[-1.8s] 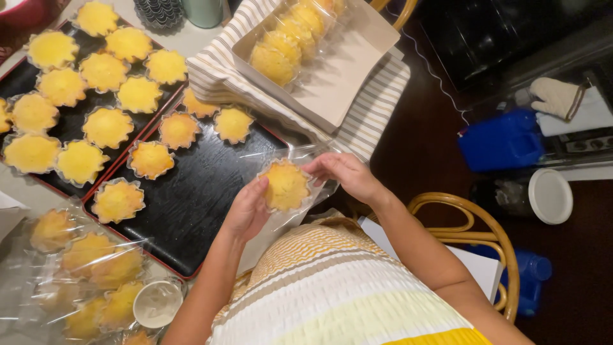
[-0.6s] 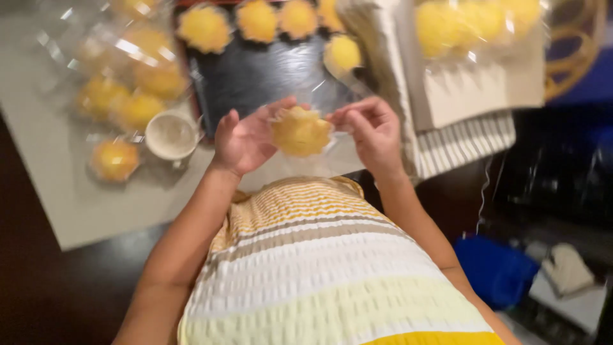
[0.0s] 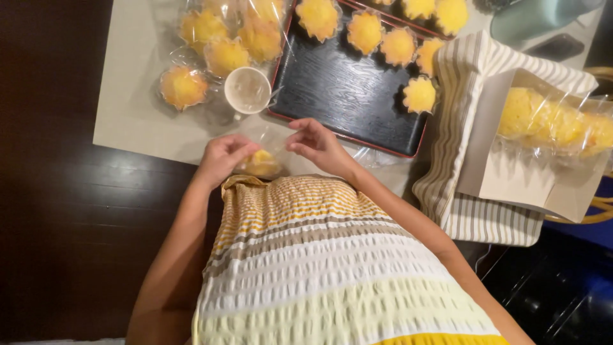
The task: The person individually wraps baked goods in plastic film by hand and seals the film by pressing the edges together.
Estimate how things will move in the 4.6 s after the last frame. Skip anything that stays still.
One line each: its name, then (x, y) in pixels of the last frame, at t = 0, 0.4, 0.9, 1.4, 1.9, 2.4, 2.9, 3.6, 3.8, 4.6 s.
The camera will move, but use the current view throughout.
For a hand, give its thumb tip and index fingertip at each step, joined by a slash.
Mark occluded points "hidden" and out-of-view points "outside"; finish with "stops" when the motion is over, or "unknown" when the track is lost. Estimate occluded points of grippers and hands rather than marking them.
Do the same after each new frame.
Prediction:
yellow cake in clear plastic bag: (261, 162) (164, 127) (137, 56) (134, 47) (150, 40) stops
clear plastic bag: hidden hidden hidden hidden hidden (371, 162) (382, 164) (374, 144) (372, 135) (367, 142)
left hand: (252, 148)/(254, 147) (149, 99)/(149, 98) (145, 10)/(139, 18) outside (260, 78)/(264, 73) (350, 170)/(361, 154) (367, 161)/(368, 157) (383, 124)/(384, 124) (385, 112)/(378, 103) (378, 126)/(380, 125)
right hand: (295, 144)/(294, 132) (330, 135)/(327, 132) (331, 134)/(330, 130) (310, 39)/(309, 29) (381, 146)/(388, 136) (375, 175)/(390, 166) (381, 192)/(396, 179) (393, 138)/(397, 138) (392, 133)/(394, 134) (379, 151)/(365, 138)

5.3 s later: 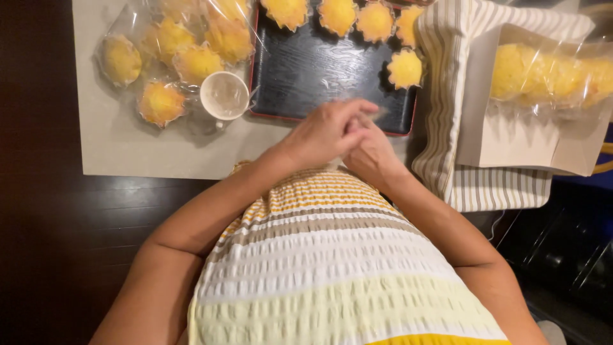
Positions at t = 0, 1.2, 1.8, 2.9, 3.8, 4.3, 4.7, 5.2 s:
yellow fluted cake: (405, 69) (405, 69) (405, 69) (405, 69) (405, 69) (408, 68) (373, 87) (353, 99)
clear plastic bag: (367, 120) (336, 129) (328, 118) (345, 68) (321, 80) (317, 66) (336, 76) (348, 88)
left hand: (368, 134)/(372, 109) (317, 132)/(325, 127) (318, 130)/(323, 123) (355, 144)/(363, 126) (298, 83)/(302, 74) (296, 72)/(299, 62) (312, 73)/(315, 63) (323, 93)/(329, 82)
right hand: (341, 149)/(331, 130) (354, 165)/(309, 149) (346, 145)/(316, 139) (315, 85)/(328, 41) (388, 91)/(434, 70) (399, 85)/(437, 62) (372, 109)/(418, 63) (357, 120)/(395, 66)

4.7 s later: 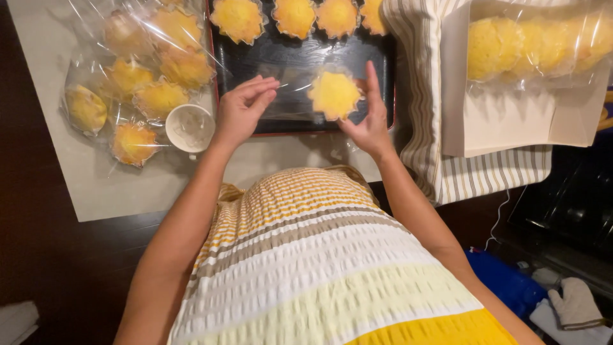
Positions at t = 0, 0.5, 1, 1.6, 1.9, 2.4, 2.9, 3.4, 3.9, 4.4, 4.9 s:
yellow fluted cake: (334, 95) (314, 113) (323, 128) (308, 124) (284, 135) (256, 160) (243, 167) (250, 166) stops
clear plastic bag: (292, 94) (303, 106) (310, 120) (283, 131) (261, 146) (253, 165) stops
clear plastic bag: hidden hidden hidden hidden hidden hidden hidden (353, 151) (358, 157) (360, 138) (350, 96)
left hand: (270, 93)/(273, 82) (284, 111)/(289, 100) (279, 125)/(305, 109) (279, 162)/(313, 95) (262, 177)/(295, 105) (220, 151)/(272, 118) (245, 158)/(230, 142) (241, 177)/(230, 160) (340, 180)/(356, 161) (337, 147)/(342, 132) (343, 104)/(338, 89)
right hand: (340, 116)/(374, 63) (324, 131)/(351, 71) (339, 144)/(374, 78) (357, 134)/(356, 112) (326, 129)/(325, 130) (297, 174)/(294, 163) (271, 167)/(264, 156) (350, 179)/(348, 173) (356, 169)/(359, 168) (399, 135)/(399, 127) (362, 116)/(368, 121)

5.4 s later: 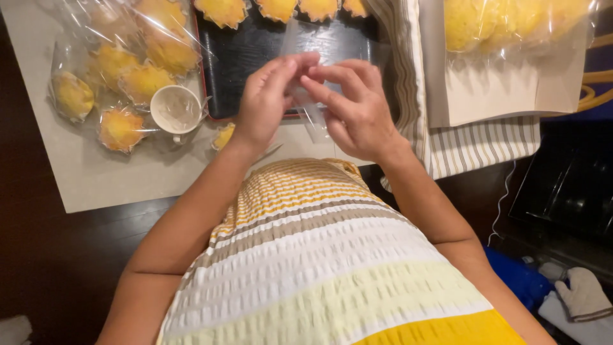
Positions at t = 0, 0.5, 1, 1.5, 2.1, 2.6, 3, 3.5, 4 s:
yellow fluted cake: (221, 10) (221, 10) (221, 10) (221, 10) (208, 5) (206, 30) (220, 79) (238, 89) (254, 135)
clear plastic bag: (311, 77) (316, 75) (298, 82) (306, 124) (108, 93) (132, 91) (191, 86) (243, 92) (268, 132)
left hand: (291, 65)/(312, 60) (308, 77)/(317, 77) (342, 119)/(343, 113) (273, 126)/(284, 113) (78, 125)/(69, 110) (95, 109)/(84, 96) (163, 95)/(157, 77) (211, 100)/(198, 76) (216, 122)/(270, 99)
right hand: (324, 109)/(305, 84) (318, 110)/(300, 103) (298, 118)/(280, 79) (299, 167)/(265, 144) (222, 37)/outside (222, 57)/outside (247, 99)/(226, 3) (257, 113)/(255, 20) (267, 166)/(223, 38)

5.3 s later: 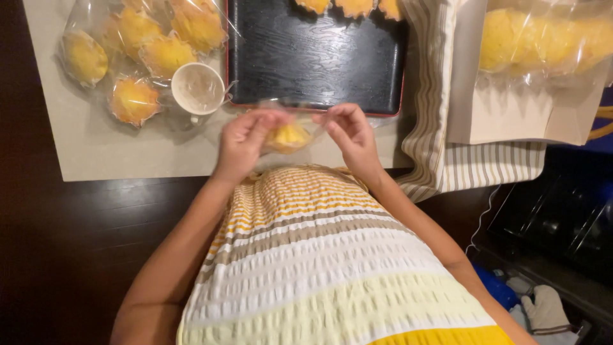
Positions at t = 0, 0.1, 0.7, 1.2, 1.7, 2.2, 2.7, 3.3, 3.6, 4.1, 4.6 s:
yellow fluted cake: (286, 135) (263, 139) (165, 160) (151, 158) (156, 155) (71, 143) (66, 76) outside stops
clear plastic bag: (286, 129) (264, 131) (157, 157) (152, 153) (155, 150) (72, 136) (67, 73) outside stops
clear plastic bag: hidden hidden hidden hidden hidden hidden hidden hidden hidden (338, 138) (353, 146)
left hand: (266, 116)/(279, 117) (230, 120)/(244, 121) (107, 135)/(117, 134) (82, 135)/(73, 131) (88, 140)/(88, 139) outside unknown
right hand: (332, 122)/(334, 115) (333, 123)/(334, 114) (285, 145)/(286, 142) (303, 127)/(312, 138) (268, 146)/(267, 139) (247, 139)/(248, 141) (245, 130)/(248, 132) (239, 134)/(237, 133) (300, 134)/(303, 132) (347, 145)/(360, 135) (344, 174)/(350, 165)

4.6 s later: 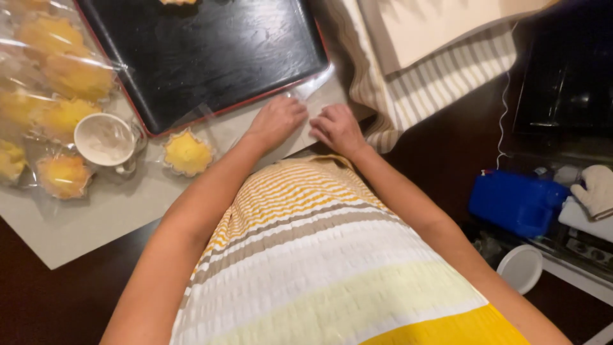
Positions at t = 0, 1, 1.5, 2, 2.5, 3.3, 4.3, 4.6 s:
yellow fluted cake: (177, 2) (177, 2) (177, 2) (177, 2) (177, 2) (177, 2) outside (197, 8)
clear plastic bag: (311, 96) (252, 80) (235, 89) (223, 65) (232, 74) (239, 101) (51, 70) (102, 60)
left hand: (298, 120)/(304, 111) (226, 92)/(232, 95) (219, 95)/(206, 94) (199, 88)/(191, 80) (210, 85)/(208, 58) (201, 114)/(210, 83) outside (47, 85)/(35, 64)
right hand: (312, 131)/(314, 119) (264, 68)/(269, 60) (221, 98)/(219, 76) (235, 79)/(237, 75) (218, 126)/(199, 93) (244, 150)/(198, 132) (172, 3)/outside (169, 50)/outside

